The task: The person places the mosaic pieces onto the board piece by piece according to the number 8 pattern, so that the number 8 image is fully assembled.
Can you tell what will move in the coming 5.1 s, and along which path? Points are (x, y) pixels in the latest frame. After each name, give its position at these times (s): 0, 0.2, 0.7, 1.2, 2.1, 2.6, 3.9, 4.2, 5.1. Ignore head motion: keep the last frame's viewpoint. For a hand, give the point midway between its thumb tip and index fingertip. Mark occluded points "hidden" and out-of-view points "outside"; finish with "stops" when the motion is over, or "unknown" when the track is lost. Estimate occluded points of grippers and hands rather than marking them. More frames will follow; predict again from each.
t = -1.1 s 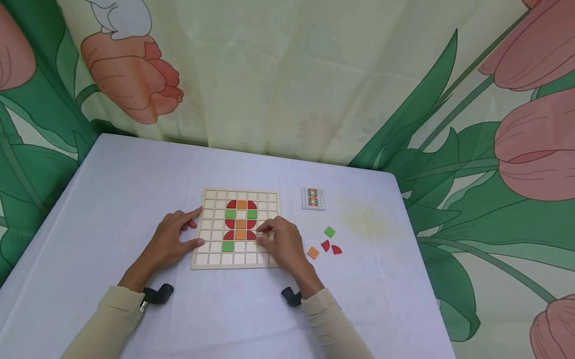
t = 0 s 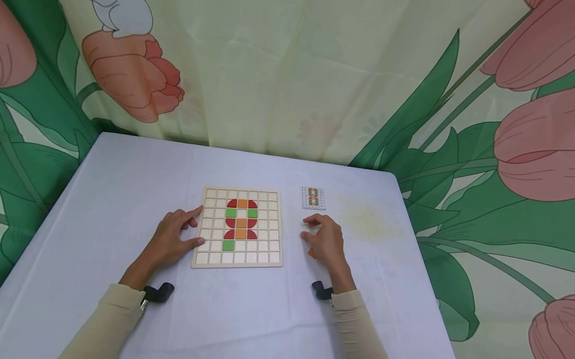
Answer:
green square tile: (331, 231) (332, 231) (332, 232) (324, 229) (263, 239) (254, 246) stops
right hand: (306, 229) (314, 229) (329, 230) (325, 228) (261, 242) (252, 247) (257, 243) (274, 235) (312, 236)

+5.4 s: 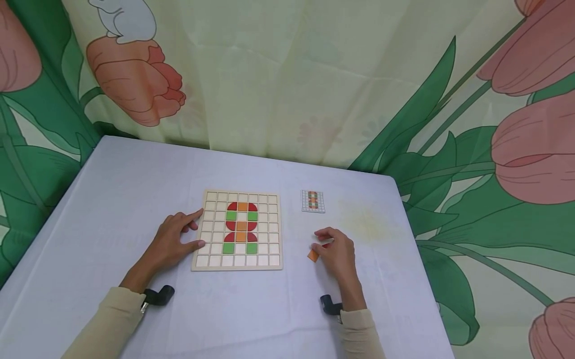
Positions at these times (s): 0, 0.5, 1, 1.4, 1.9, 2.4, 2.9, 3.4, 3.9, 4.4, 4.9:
red quarter-circle tile: (326, 247) (326, 247) (328, 247) (323, 246) (322, 247) (314, 239) (291, 235) (272, 235) (260, 243) (248, 247) (241, 254)
right hand: (316, 241) (321, 244) (330, 246) (329, 247) (325, 250) (317, 241) (293, 235) (273, 237) (261, 245) (249, 246) (242, 258)

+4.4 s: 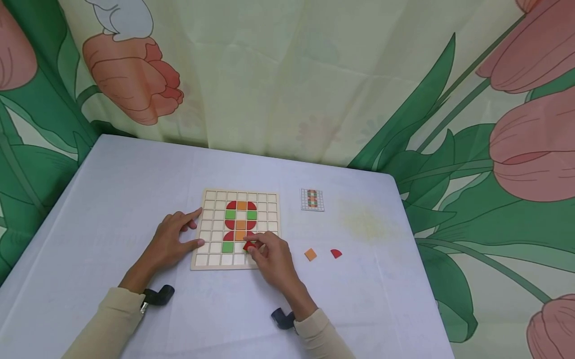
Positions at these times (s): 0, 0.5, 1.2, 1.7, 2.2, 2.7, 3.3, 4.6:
red quarter-circle tile: (247, 246) (241, 254) (239, 256) (235, 257) (228, 258) stops
right hand: (248, 245) (241, 257) (240, 260) (236, 261) (230, 261) (231, 260) (264, 250) (312, 256)

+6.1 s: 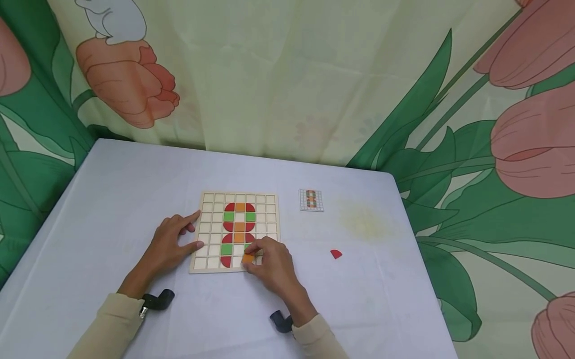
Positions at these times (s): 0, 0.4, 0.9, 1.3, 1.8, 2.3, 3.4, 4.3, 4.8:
right hand: (247, 261) (238, 263) (236, 265) (237, 265) (264, 252) (285, 250) (292, 250) (320, 257) (336, 256)

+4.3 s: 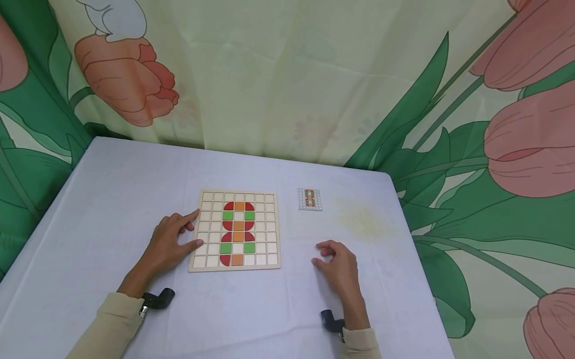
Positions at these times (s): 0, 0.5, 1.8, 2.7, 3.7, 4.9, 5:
red quarter-circle tile: (334, 252) (334, 253) hidden (320, 257) (293, 253) (256, 257) (253, 258)
right hand: (319, 256) (334, 254) (320, 258) (323, 260) (297, 254) (260, 254) (258, 255)

